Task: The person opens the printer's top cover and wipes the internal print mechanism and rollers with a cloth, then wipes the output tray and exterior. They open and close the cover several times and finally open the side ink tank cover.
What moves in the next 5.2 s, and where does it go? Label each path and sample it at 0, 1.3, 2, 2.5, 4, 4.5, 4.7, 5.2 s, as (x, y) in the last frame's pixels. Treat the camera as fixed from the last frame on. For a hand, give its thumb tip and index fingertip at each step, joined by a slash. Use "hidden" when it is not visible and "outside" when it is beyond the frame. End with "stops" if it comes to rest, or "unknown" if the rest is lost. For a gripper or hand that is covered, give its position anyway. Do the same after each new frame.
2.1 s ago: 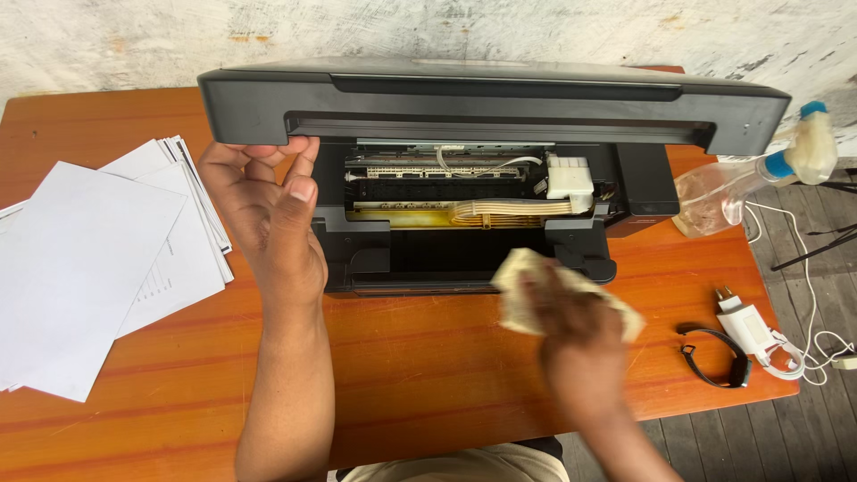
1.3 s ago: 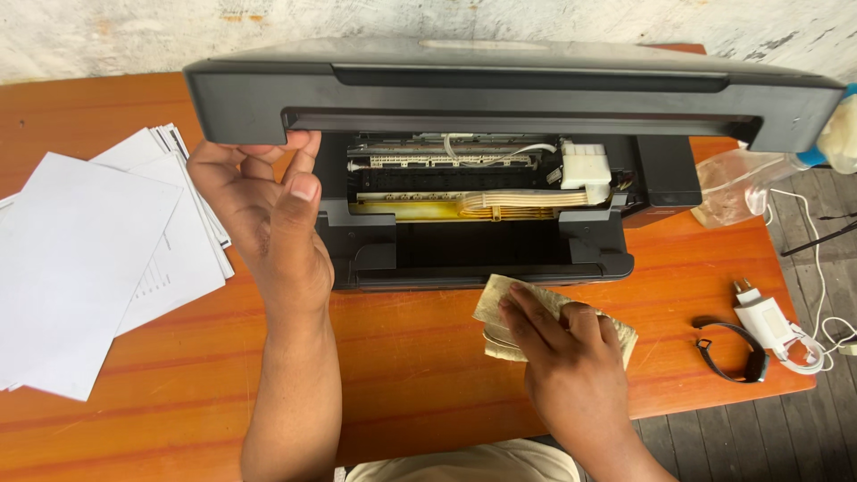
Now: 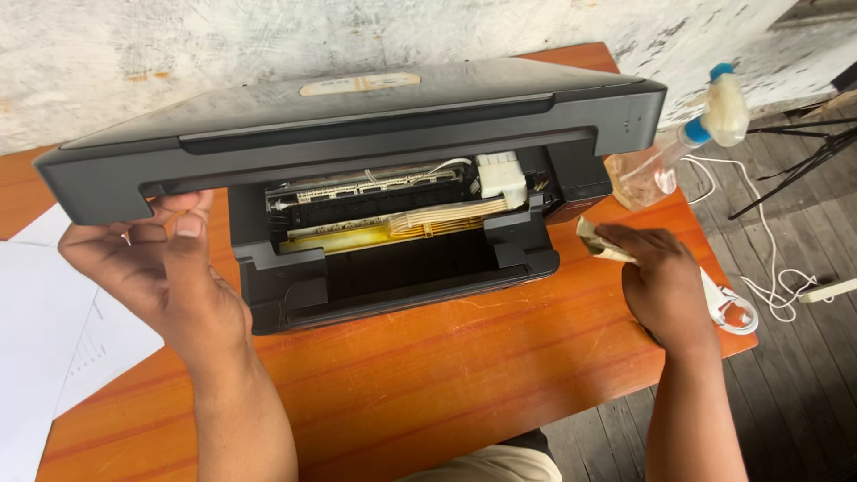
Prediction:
stained pale yellow cloth: (603, 242) (555, 312) (587, 261) (582, 262) (555, 339) (590, 325) (596, 336) (593, 318)
dark grey printer top cover: (368, 127) (360, 120) (358, 124) (367, 124) (360, 132) (354, 140) stops
left hand: (187, 205)/(135, 217) (183, 208)/(125, 214) (182, 209)/(130, 219) (180, 208)/(132, 221) (192, 227)/(138, 224) (192, 238)/(135, 233) (193, 235)/(136, 234) (182, 231)/(125, 237)
right hand: (630, 262)/(597, 224) (559, 295)/(575, 278) (567, 247)/(619, 219) (558, 244)/(613, 219) (535, 308)/(549, 290) (581, 272)/(581, 270) (580, 280)/(582, 278) (576, 263)/(579, 258)

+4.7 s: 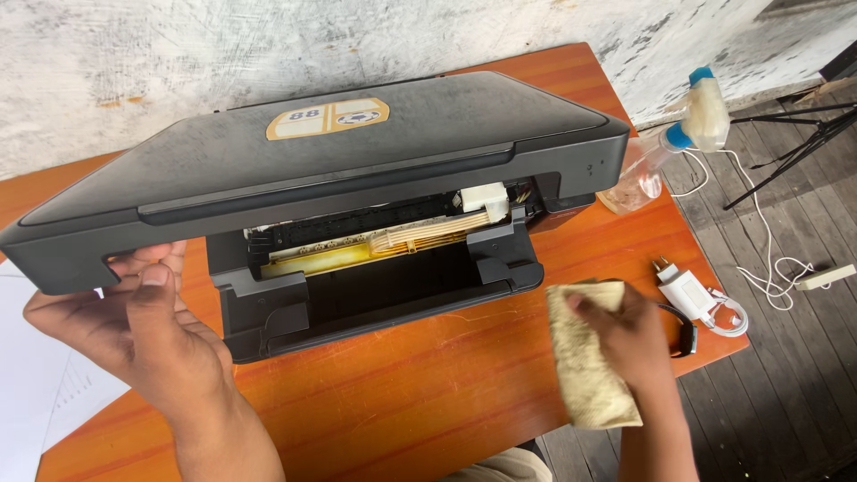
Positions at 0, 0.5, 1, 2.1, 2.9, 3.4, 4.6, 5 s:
stained pale yellow cloth: (589, 355) (585, 337) (461, 359) (282, 224) (354, 190) (498, 180) (403, 246) (320, 242)
dark grey printer top cover: (329, 163) (326, 161) (320, 130) (359, 160) (344, 141) (340, 141) (357, 139) (338, 151)
left hand: (159, 271)/(96, 273) (147, 267)/(84, 277) (12, 265)/(24, 258) (65, 246)/(96, 234) (132, 265)/(48, 226) (152, 260)/(43, 224) (74, 255)/(78, 231) (22, 316)/(52, 230)
right hand: (572, 297)/(574, 294) (567, 280)/(571, 274) (436, 313)/(437, 298) (256, 271)/(215, 266) (318, 221)/(286, 195) (459, 188)/(432, 163) (432, 217)/(443, 192) (336, 204)/(338, 188)

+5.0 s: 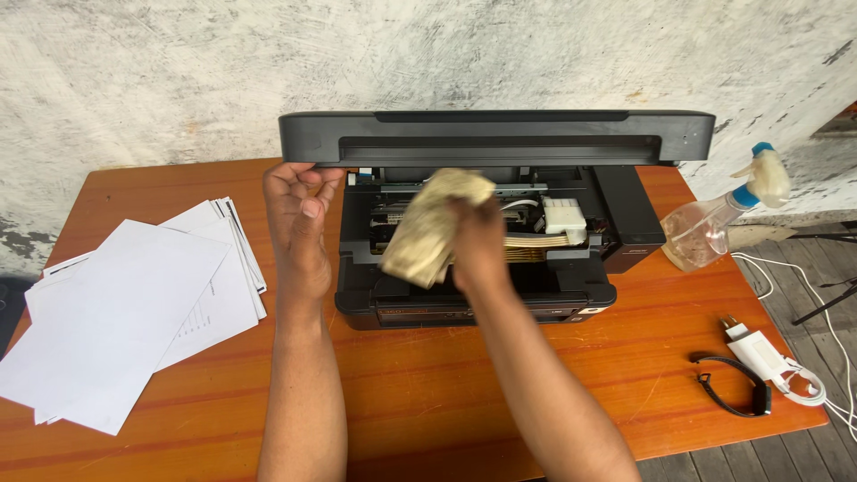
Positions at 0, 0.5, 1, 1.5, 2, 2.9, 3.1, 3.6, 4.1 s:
stained pale yellow cloth: (434, 228) (529, 183) (538, 185) (559, 198) (512, 204) (492, 183) (432, 219) (413, 185) (411, 192)
right hand: (454, 199)/(453, 191) (559, 176)/(553, 173) (571, 166)/(583, 158) (587, 178)/(591, 174) (537, 174)/(540, 177) (518, 170)/(531, 163) (438, 194)/(437, 173) (419, 198)/(406, 181) (421, 213)/(392, 187)

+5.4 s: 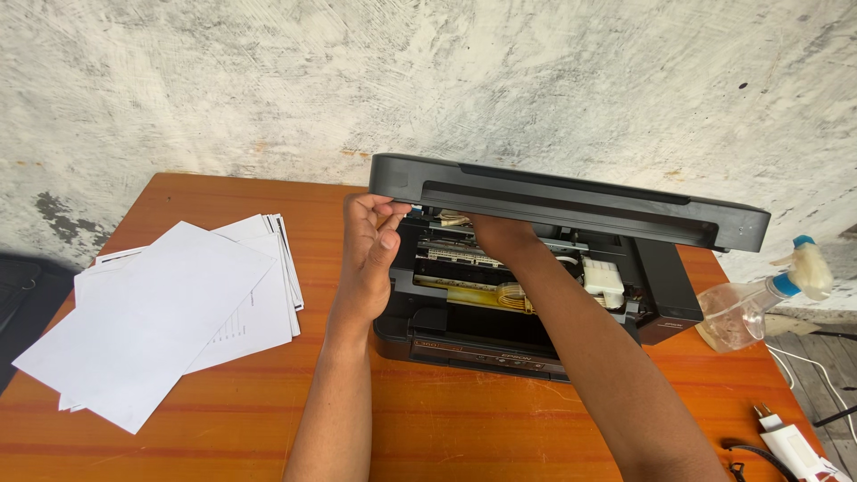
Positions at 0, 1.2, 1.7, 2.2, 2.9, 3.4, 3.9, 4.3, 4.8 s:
stained pale yellow cloth: (453, 218) (472, 431) (479, 437) stops
dark grey printer top cover: (569, 199) (558, 199) (556, 203) (549, 201) (536, 201) stops
left hand: (388, 235)/(391, 202) (402, 215)/(388, 207) (401, 216)/(389, 207) (393, 219)/(382, 209) (445, 281)/(428, 274) (453, 281)/(432, 276) (446, 285)/(431, 287) (451, 282)/(437, 274) (457, 279)/(446, 257)
right hand: (470, 207)/(467, 194) (489, 464)/(473, 427) (689, 260)/(709, 219) (692, 247)/(688, 205) (695, 250)/(688, 217) (698, 253)/(691, 214) (692, 254)/(682, 223) (693, 252)/(683, 217) (694, 255)/(687, 216)

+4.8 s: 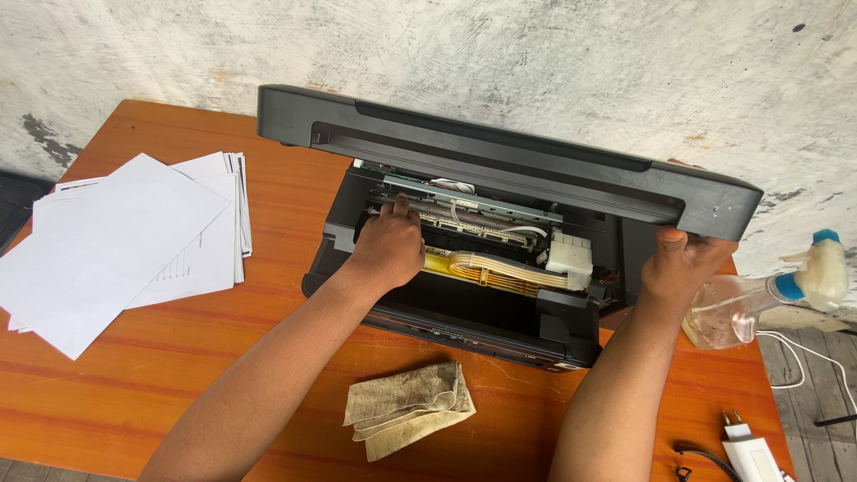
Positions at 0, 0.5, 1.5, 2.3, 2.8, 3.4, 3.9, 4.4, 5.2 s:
dark grey printer top cover: (503, 155) (500, 152) (495, 156) (498, 157) (495, 158) (498, 157) (503, 156) (505, 136) (502, 134)
left hand: (414, 238)/(405, 213) (410, 222)/(413, 227) (403, 212)/(403, 221) (417, 214)/(420, 219) (415, 213)/(417, 220) (419, 215)/(422, 220) stops
right hand: (668, 236)/(679, 187) (668, 232)/(683, 196) (664, 231)/(688, 189) (666, 232)/(684, 182) (663, 231)/(688, 182) (665, 228)/(684, 179) (676, 227)/(679, 193) (690, 221)/(683, 190) (685, 221)/(676, 192)

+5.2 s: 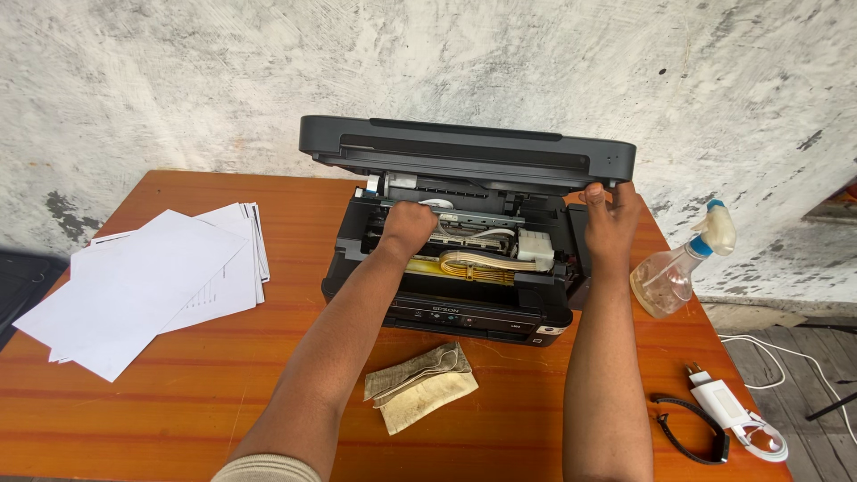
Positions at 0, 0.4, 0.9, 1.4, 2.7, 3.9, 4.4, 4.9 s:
left hand: (412, 228)/(417, 231) (411, 232)/(415, 234) (423, 223)/(428, 225) (388, 226)/(391, 222) (418, 231)/(419, 236) (417, 230)/(419, 236) (416, 229)/(417, 233) (433, 203)/(430, 206)

